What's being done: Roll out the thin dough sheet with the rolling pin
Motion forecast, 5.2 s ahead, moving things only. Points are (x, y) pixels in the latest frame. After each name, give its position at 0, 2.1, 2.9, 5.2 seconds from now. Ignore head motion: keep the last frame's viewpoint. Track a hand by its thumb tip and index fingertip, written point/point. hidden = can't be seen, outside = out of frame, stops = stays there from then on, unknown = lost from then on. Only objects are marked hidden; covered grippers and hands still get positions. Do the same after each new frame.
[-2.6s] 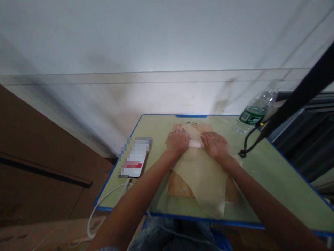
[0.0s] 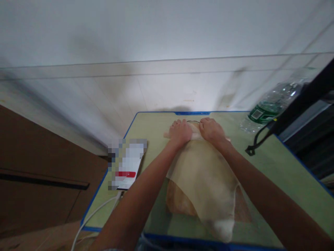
wooden rolling pin: (196, 137) (194, 128) (194, 132) (194, 125)
left hand: (187, 125)/(185, 125) (192, 112)/(189, 115) (191, 123)/(185, 117) (189, 117)/(188, 121)

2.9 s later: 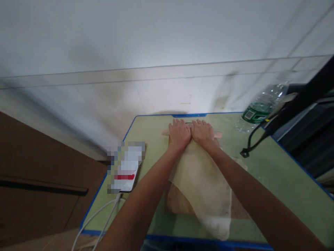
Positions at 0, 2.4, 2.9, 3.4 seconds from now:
left hand: (187, 125)/(182, 120) (186, 120)/(185, 123) (187, 125)/(185, 129) (186, 120)/(186, 124)

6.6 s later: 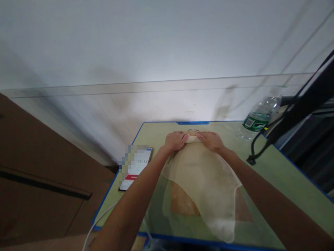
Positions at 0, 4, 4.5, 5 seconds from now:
wooden rolling pin: (193, 139) (199, 154) (198, 147) (197, 143)
left hand: (188, 135)/(185, 137) (188, 144)/(186, 146) (187, 131)/(187, 134) (185, 127)/(184, 133)
right hand: (197, 135)/(195, 136) (210, 149)/(207, 143) (204, 137)/(200, 133) unknown

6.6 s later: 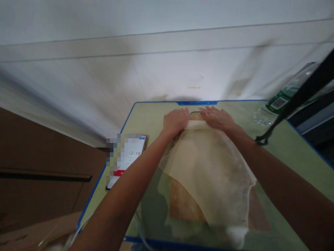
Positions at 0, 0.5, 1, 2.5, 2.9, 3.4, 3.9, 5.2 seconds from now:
wooden rolling pin: (197, 125) (196, 121) (197, 121) (201, 128) (203, 127) (200, 127) (195, 119) (210, 156)
thin dough sheet: (210, 174) (211, 171) (208, 171) (207, 172) (205, 170) (203, 173) (204, 168) (212, 181)
left hand: (187, 108)/(182, 116) (186, 98)/(182, 108) (187, 107)/(182, 115) (182, 122)/(183, 116) (180, 122)/(183, 109) (189, 121)/(189, 119) (191, 109)/(185, 114) (198, 186)/(194, 162)
right hand: (201, 113)/(199, 110) (199, 102)/(197, 107) (203, 107)/(205, 112) (199, 130)/(199, 124) (199, 131)/(199, 127) (199, 131)/(198, 122) (195, 114)/(195, 112) (215, 165)/(213, 158)

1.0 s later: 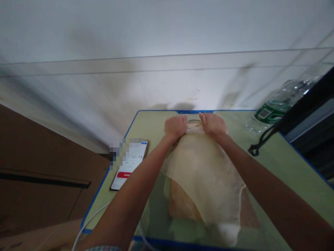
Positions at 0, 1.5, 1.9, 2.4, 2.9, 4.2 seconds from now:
wooden rolling pin: (195, 128) (199, 134) (201, 134) (198, 133) (194, 127) (207, 160)
thin dough sheet: (206, 176) (205, 175) (203, 174) (202, 177) (202, 172) (209, 184)
left hand: (186, 115)/(181, 123) (181, 129)/(182, 124) (180, 129)/(182, 118) (187, 128)/(188, 126) (189, 117)/(185, 121) (196, 188)/(192, 165)
right hand: (200, 116)/(202, 120) (196, 136)/(197, 131) (197, 137)/(197, 134) (197, 137)/(196, 129) (193, 122)/(194, 121) (211, 168)/(210, 162)

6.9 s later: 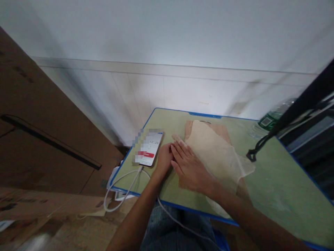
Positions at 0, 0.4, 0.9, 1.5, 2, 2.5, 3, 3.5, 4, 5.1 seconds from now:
wooden rolling pin: (190, 158) (201, 153) (201, 160) (202, 157) (234, 170) (232, 182) (287, 165) outside (268, 143) (213, 159)
thin dough sheet: (215, 164) (212, 169) (209, 174) (207, 174) (205, 172) (219, 170) (242, 147) (302, 135) (206, 169) (211, 178)
left hand: (176, 148)/(178, 152) (176, 148)/(178, 152) (175, 147)/(176, 150) (179, 149)/(176, 145) (184, 151)/(185, 148) (221, 136)/(221, 139) (231, 107)/(231, 111) (281, 38)/(274, 59) (196, 118)/(192, 118) (206, 184)/(208, 163)
right hand: (172, 161)/(170, 146) (194, 148)/(188, 136) (190, 156)/(188, 143) (200, 159)/(194, 145) (219, 154)/(211, 152) (210, 173)/(210, 163) (261, 155)/(262, 160) outside (247, 135)/(250, 138) (215, 165)/(208, 153)

